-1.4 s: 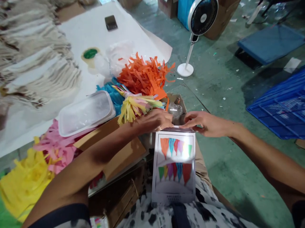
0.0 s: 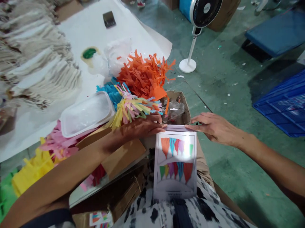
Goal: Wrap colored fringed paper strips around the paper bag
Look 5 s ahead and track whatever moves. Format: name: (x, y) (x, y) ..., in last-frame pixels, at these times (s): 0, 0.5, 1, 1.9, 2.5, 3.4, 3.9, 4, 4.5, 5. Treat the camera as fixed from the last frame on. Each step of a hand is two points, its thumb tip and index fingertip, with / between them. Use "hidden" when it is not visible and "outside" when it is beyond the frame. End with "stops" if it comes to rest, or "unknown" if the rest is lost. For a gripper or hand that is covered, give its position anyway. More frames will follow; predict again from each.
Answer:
white paper bag with printed tassel picture: (175, 163) (185, 173) (185, 169) (64, 215) (123, 179) outside stops
multicolored fringed paper bundle: (132, 106) (132, 106) (132, 106) (132, 117) (188, 88) (220, 130) (190, 146) (197, 142) (182, 206) (191, 185)
left hand: (163, 130)/(166, 131) (177, 132)/(177, 127) (186, 177)/(162, 130) (104, 200)/(114, 166) (159, 132)/(154, 113) (203, 145)/(223, 122) (176, 159)/(177, 161) (175, 161)/(177, 163) (181, 195)/(177, 190) (180, 174)/(184, 175)
right hand: (203, 129)/(185, 127) (191, 133)/(188, 134) (197, 136)/(198, 141) (113, 100)/(127, 93) (193, 97)/(201, 75) (232, 149)/(223, 124) (194, 173)/(195, 156) unknown

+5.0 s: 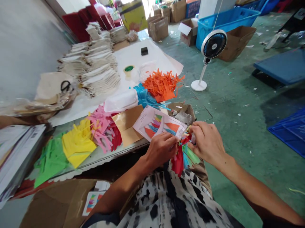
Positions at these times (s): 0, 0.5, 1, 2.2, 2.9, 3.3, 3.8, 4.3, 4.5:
white paper bag with printed tassel picture: (160, 126) (174, 122) (159, 126) (173, 126) (177, 135) (176, 134) (178, 139) (176, 155) (176, 159)
multicolored fringed paper bundle: (183, 154) (192, 153) (192, 153) hidden hidden hidden hidden hidden hidden
left hand: (176, 142)/(178, 145) (158, 139)/(154, 136) (160, 133)/(160, 128) (175, 140)/(180, 133) (172, 131)/(169, 125) (172, 132)/(169, 127) (169, 130)/(165, 123) (164, 146)/(158, 134) (163, 151)/(161, 141)
right hand: (190, 139)/(187, 129) (193, 132)/(204, 110) (193, 141)/(202, 121) (197, 137)/(205, 122) (195, 128)/(189, 110) (187, 126)/(184, 119) (182, 133)/(184, 126) (189, 147)/(200, 134) (192, 152)/(197, 143)

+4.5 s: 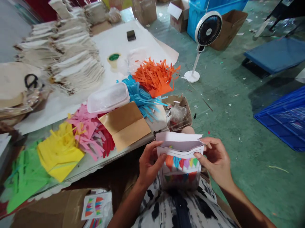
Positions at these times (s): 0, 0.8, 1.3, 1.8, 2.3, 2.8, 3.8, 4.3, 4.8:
white paper bag with printed tassel picture: (180, 162) (181, 175) (182, 177) (181, 177) (181, 174) (182, 171) (184, 170) (191, 173) (192, 174)
left hand: (164, 155)/(160, 143) (165, 155)/(173, 147) (169, 166)/(174, 157) (173, 164)/(175, 161) (171, 160)/(172, 157) (168, 155)/(168, 155) (170, 155)/(169, 153) (176, 157)/(178, 156) (177, 155)/(181, 150)
right hand: (196, 152)/(201, 142) (200, 150)/(195, 146) (199, 153)/(198, 153) (202, 160)/(197, 158) (200, 160)/(197, 157) (199, 158)/(195, 148) (203, 158)/(201, 147) (210, 154)/(212, 157) (214, 164)/(211, 155)

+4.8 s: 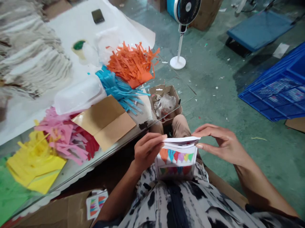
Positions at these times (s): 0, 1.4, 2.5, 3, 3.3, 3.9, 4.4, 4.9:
white paper bag with printed tassel picture: (176, 160) (173, 160) (170, 157) (172, 157) (174, 157) (174, 157) (172, 155) (172, 155)
left hand: (162, 144)/(164, 138) (177, 140)/(181, 138) (174, 141)/(188, 126) (175, 141)/(191, 126) (180, 138)/(196, 130) (175, 142)/(193, 127) (171, 134)/(189, 126) (169, 137)/(183, 132)
right hand: (198, 146)/(194, 138) (191, 146)/(187, 141) (184, 150)/(188, 131) (186, 150)/(189, 138) (189, 150)/(189, 141) (187, 150)/(189, 138) (185, 148)/(187, 136) (192, 141)/(186, 129)

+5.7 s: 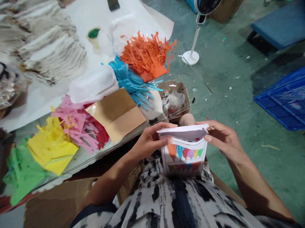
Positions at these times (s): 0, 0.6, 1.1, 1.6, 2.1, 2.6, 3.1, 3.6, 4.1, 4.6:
white paper bag with printed tassel picture: (183, 153) (184, 155) (183, 155) (186, 156) (186, 157) (187, 156) (188, 157) (186, 157) (181, 157) (178, 157)
left hand: (174, 141)/(176, 129) (173, 142)/(181, 131) (177, 143)/(177, 134) (178, 144)/(185, 135) (175, 145)/(188, 139) (172, 144)/(186, 140) (173, 145)/(186, 142) (178, 145)/(178, 116) (167, 135)/(171, 133) (166, 135)/(169, 132)
right hand: (204, 136)/(198, 125) (203, 128)/(201, 125) (198, 138)/(196, 133) (204, 135)/(199, 134) (207, 135)/(203, 133) (207, 134)/(200, 131) (213, 139)/(203, 136) (199, 145)/(189, 133) (195, 145)/(182, 136) (192, 146)/(179, 144)

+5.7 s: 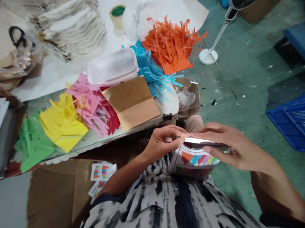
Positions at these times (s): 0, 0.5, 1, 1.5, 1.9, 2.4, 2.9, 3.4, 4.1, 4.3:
white paper bag with printed tassel picture: (195, 160) (193, 160) (190, 159) (188, 161) (188, 160) (192, 152) (191, 152) (193, 152) (195, 151) (197, 151)
left hand: (187, 140)/(189, 138) (186, 156)/(190, 139) (187, 148)/(190, 135) (186, 150)/(191, 138) (190, 148)/(191, 139) (178, 137)/(181, 125) (184, 136)/(183, 133) (199, 134)/(211, 133) (194, 143)/(211, 133) (186, 142)/(200, 128)
right hand: (206, 149)/(189, 135) (203, 149)/(188, 136) (195, 152)/(184, 140) (190, 149)/(182, 146) (189, 142)/(186, 141) (211, 141)/(205, 126) (217, 140)/(206, 128) (209, 142)/(208, 126) (213, 141)/(208, 130) (218, 142)/(215, 132)

